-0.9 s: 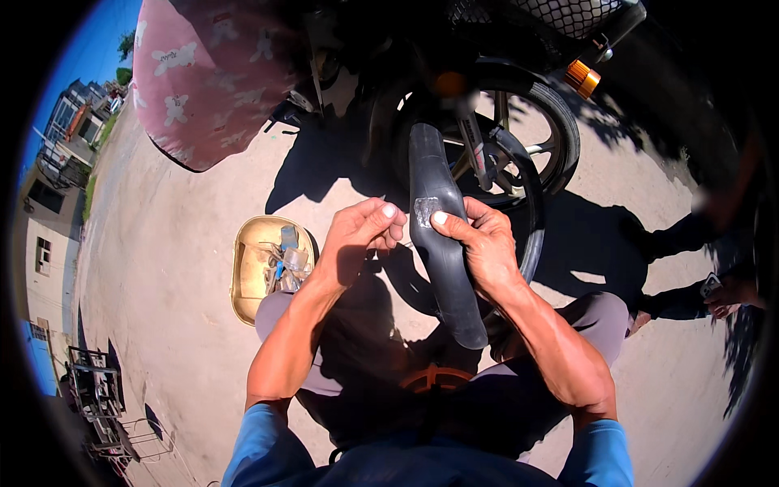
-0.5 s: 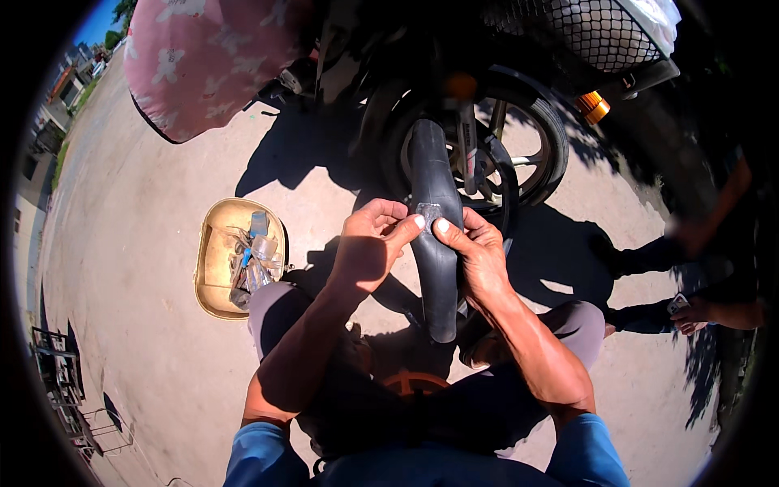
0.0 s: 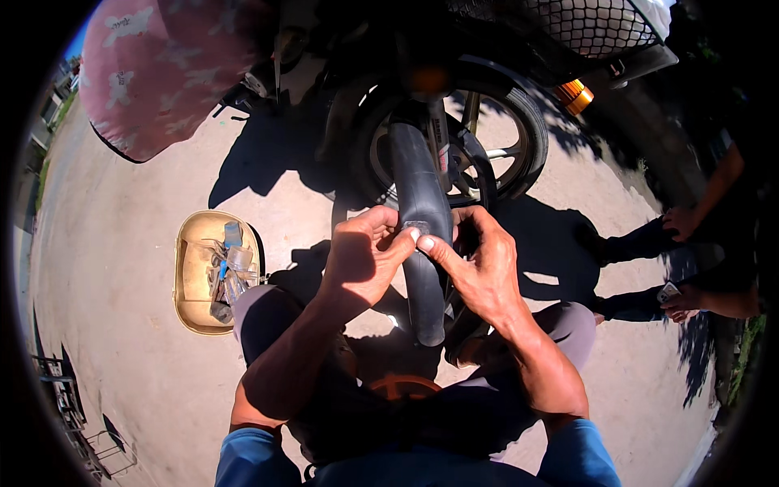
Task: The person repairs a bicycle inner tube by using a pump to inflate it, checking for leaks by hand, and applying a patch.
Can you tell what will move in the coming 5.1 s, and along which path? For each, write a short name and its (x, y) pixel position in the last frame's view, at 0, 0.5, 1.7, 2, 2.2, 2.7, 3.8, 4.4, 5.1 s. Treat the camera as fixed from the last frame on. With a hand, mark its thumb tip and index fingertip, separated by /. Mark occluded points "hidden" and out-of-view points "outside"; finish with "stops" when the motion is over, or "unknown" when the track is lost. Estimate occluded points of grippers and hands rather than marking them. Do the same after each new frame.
black rubber inner tube: (422, 229) (444, 230) (425, 219) (403, 215) (345, 213) (389, 236) (439, 214) (392, 252) (337, 258)
left hand: (414, 233)/(412, 231) (434, 224)/(440, 221) (410, 237)/(414, 234) (388, 237)/(383, 231) (325, 225)/(325, 219) (379, 275)/(378, 269) (431, 262)/(416, 259) (384, 269)/(387, 272) (332, 273)/(322, 273)
right hand: (422, 242)/(451, 231) (452, 224)/(444, 223) (429, 243)/(454, 205) (398, 243)/(398, 234) (346, 228)/(347, 214) (406, 267)/(402, 247) (469, 251)/(457, 234) (394, 285)/(393, 272) (366, 274)/(375, 255)

